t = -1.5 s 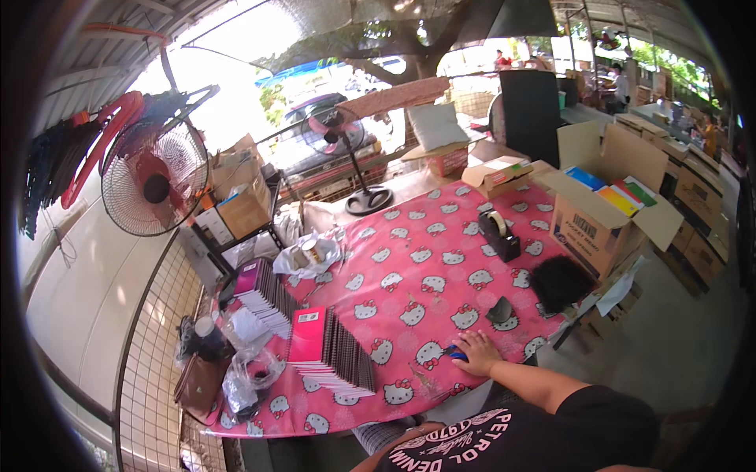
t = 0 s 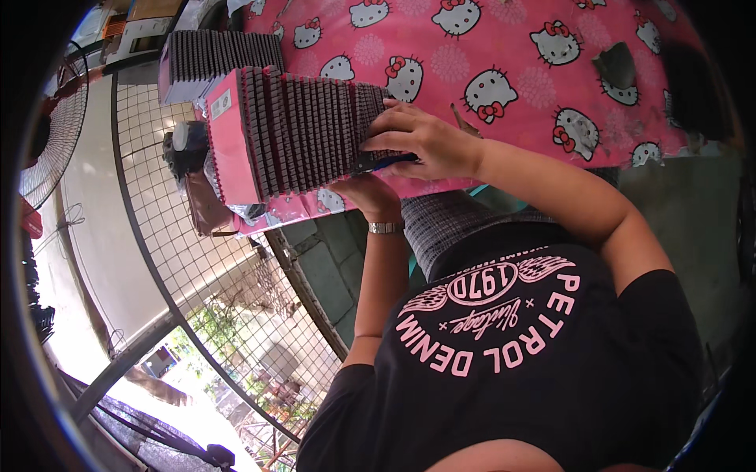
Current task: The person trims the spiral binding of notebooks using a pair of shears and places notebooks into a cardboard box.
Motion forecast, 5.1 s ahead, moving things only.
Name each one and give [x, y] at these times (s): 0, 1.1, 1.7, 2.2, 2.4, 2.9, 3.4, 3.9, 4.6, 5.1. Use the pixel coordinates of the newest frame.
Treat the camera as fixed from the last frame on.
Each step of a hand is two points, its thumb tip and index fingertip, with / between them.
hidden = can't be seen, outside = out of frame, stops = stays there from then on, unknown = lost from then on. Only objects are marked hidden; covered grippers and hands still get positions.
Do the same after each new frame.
blue-handled cutting pliers: [392, 159] [392, 164] [388, 159] [397, 154] [403, 158] [404, 156] [407, 150] [409, 150] [413, 142] [414, 141]
left hand: [316, 182]/[327, 142] [323, 174]/[334, 143] [319, 179]/[331, 144] [328, 167]/[328, 149] [330, 165]/[328, 150] [318, 177]/[328, 145] [314, 187]/[323, 146] [315, 186]/[323, 146] [321, 190]/[319, 153] [319, 191]/[319, 149]
right hand: [394, 172]/[368, 150] [395, 174]/[375, 155] [394, 173]/[380, 157] [398, 172]/[384, 158] [403, 176]/[387, 158] [403, 172]/[392, 160] [403, 161]/[394, 148] [406, 158]/[396, 145] [408, 160]/[401, 150] [413, 156]/[405, 143]

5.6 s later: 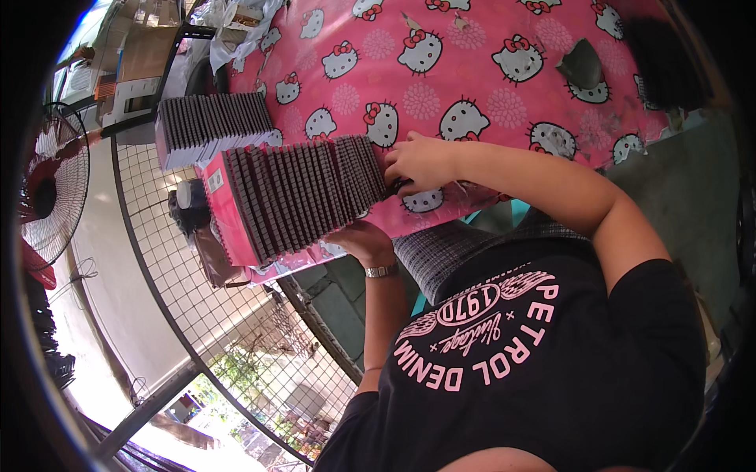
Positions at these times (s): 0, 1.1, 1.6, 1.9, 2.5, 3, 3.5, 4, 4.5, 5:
stack of pink spiral notebooks: [295, 197] [292, 195] [292, 193] [294, 186] [295, 184] [308, 167] [290, 133] [234, 86] [235, 82] [228, 109]
blue-handled cutting pliers: [398, 185] [392, 182] [386, 183] [400, 191] [432, 136] [459, 89] stops
left hand: [316, 244]/[315, 201] [320, 244]/[314, 203] [313, 239]/[316, 209] [315, 235]/[315, 204] [319, 234]/[321, 207] [382, 204]/[359, 192] [367, 169]/[344, 158] [317, 118]/[289, 140] [310, 114]/[287, 138] [298, 120]/[284, 134]
right hand: [400, 195]/[394, 184] [399, 191]/[397, 183] [394, 189]/[392, 182] [412, 194]/[402, 178] [400, 187]/[401, 183] [411, 156]/[408, 133] [356, 143]/[357, 119] [291, 80]/[303, 70] [284, 91]/[286, 79] [399, 66]/[390, 56]

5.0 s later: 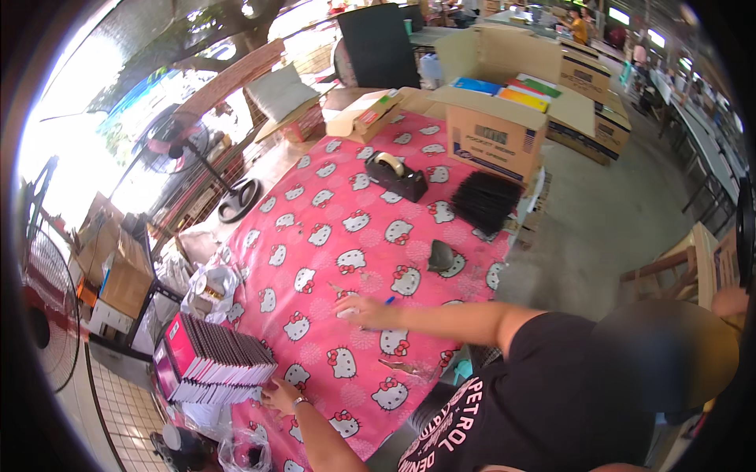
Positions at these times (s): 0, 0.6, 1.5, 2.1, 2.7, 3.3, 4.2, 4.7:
stack of blue notebooks: [476, 86] [476, 86] [476, 86] [476, 86] [475, 88] [462, 62] [462, 46] [469, 17]
left hand: [273, 376]/[262, 389] [262, 374]/[260, 381] [551, 120]/[536, 105] [568, 134]/[557, 122] [528, 119]/[503, 97] [511, 113]/[475, 98] [500, 98]/[488, 89] [512, 43]/[497, 32]
right hand: [342, 315]/[334, 310] [572, 134]/[565, 130] [533, 89]/[523, 82] [481, 134]/[480, 138] [488, 138]/[485, 142] [493, 139]/[489, 143] [503, 123]/[496, 127] [529, 99]/[519, 105]

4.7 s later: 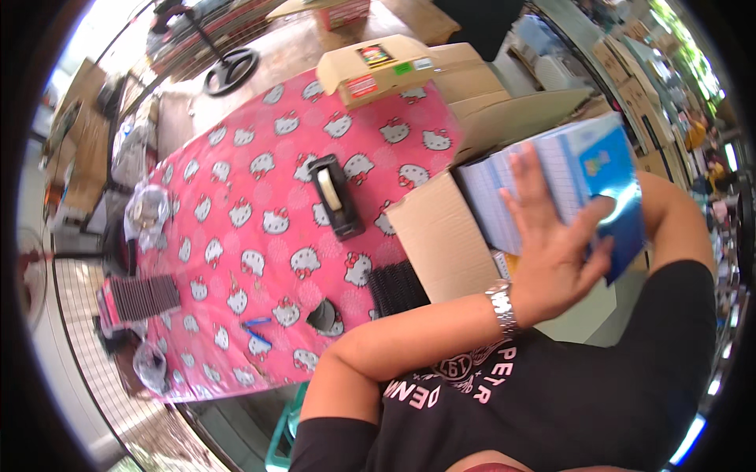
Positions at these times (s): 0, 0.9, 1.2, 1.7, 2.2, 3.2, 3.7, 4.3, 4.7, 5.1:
stack of blue notebooks: [567, 195] [203, 341] [227, 354] [245, 378] [238, 383] [249, 422] stops
black spiral coil: hidden hidden hidden hidden hidden hidden [263, 407] [253, 414] [243, 420] [239, 423]
left hand: [598, 238]/[604, 200] [265, 339]/[254, 315] [229, 361]/[237, 347] [209, 384]/[223, 379] [206, 388]/[217, 387] [244, 411]/[241, 406] [229, 414]/[227, 408] [223, 410]/[215, 405] [232, 414]/[224, 410] [233, 418]/[227, 415]
right hand: [541, 275]/[529, 256] [286, 280]/[273, 284] [268, 300]/[247, 305] [301, 351]/[282, 352] [291, 352]/[278, 357] [362, 283]/[363, 275] [263, 416]/[248, 403] [263, 417]/[259, 399] [250, 432]/[237, 409] [248, 422]/[229, 423]

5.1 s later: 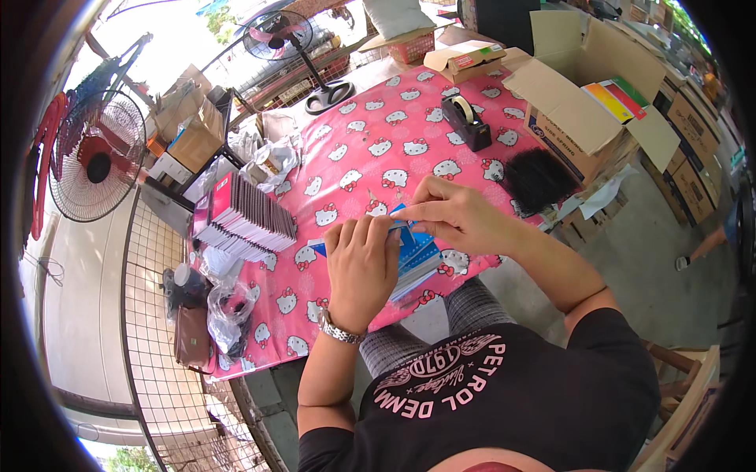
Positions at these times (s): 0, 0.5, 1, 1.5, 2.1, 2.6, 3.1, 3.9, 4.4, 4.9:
blue-handled cutting pliers: hidden hidden hidden hidden hidden hidden hidden hidden [442, 238] [417, 293]
blue notebook: [384, 234] [400, 225] [388, 235] [378, 234] [391, 237] [388, 232] [376, 224] [380, 220] [390, 217] [375, 219]
dark gray rubber pad: [471, 205] [470, 205] [470, 204] [431, 170] [416, 200] [373, 206] [430, 197] [470, 190] stops
black spiral coil: [408, 224] [409, 232] [410, 240] [410, 222] [423, 229] [412, 220] [369, 206] [376, 207] [394, 202] [375, 233]
left hand: [392, 235]/[387, 223] [401, 240]/[395, 219] [386, 238]/[375, 226] [387, 238]/[366, 226] [395, 242]/[373, 221] [372, 235]/[355, 220] [343, 231]/[338, 222] [347, 240]/[340, 232] [370, 245]/[360, 236] [352, 264]/[346, 256]
right hand: [419, 227]/[397, 214] [413, 234]/[399, 202] [452, 227]/[450, 205] [417, 172]/[387, 173] [405, 218]/[395, 207] [383, 217]/[372, 212] [435, 200]/[442, 177] [401, 240]/[391, 222] [448, 258]/[442, 203] [437, 295]/[404, 278]

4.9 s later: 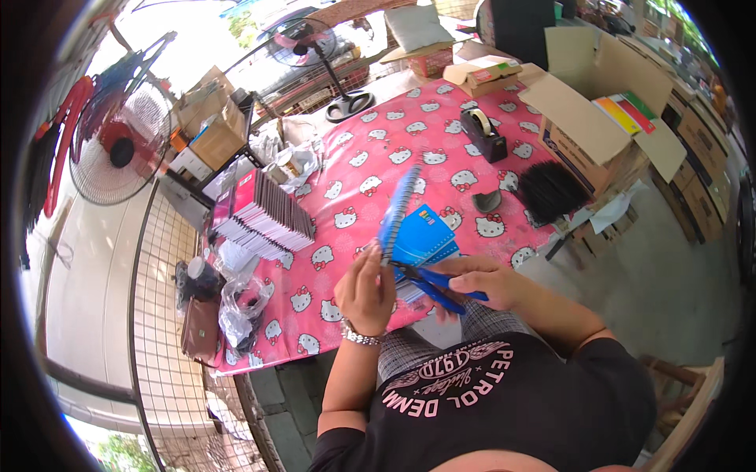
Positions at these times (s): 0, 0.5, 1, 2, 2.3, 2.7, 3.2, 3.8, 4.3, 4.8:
blue-handled cutting pliers: [435, 287] [481, 250] stops
blue notebook: [398, 216] [333, 308] [335, 297] stops
blue notebook: hidden [383, 260] [409, 246] [405, 241] [405, 242] [400, 241] [401, 242] [409, 241] [410, 243] [417, 246]
dark gray rubber pad: [487, 201] [487, 201] [487, 201] hidden hidden hidden hidden [481, 201] [445, 202] [429, 206]
black spiral coil: hidden hidden hidden [459, 220] [458, 221] [451, 221] [447, 224] [466, 228] [479, 216] [443, 219]
left hand: [373, 259]/[369, 250] [326, 321]/[312, 323] [431, 272]/[435, 251] [424, 237]/[414, 229] [437, 239]/[417, 229] [443, 229]/[421, 227] [445, 230]/[420, 225] [438, 241]/[429, 223] [423, 240]/[404, 227] [389, 243]/[377, 232]
right hand: [454, 289]/[422, 273] [484, 235]/[491, 222] [517, 198]/[519, 196] [461, 226]/[451, 214] [460, 228]/[449, 217] [460, 234]/[446, 221] [457, 219]/[446, 214] [478, 199]/[490, 183] [462, 212]/[438, 207] [453, 197]/[415, 200]

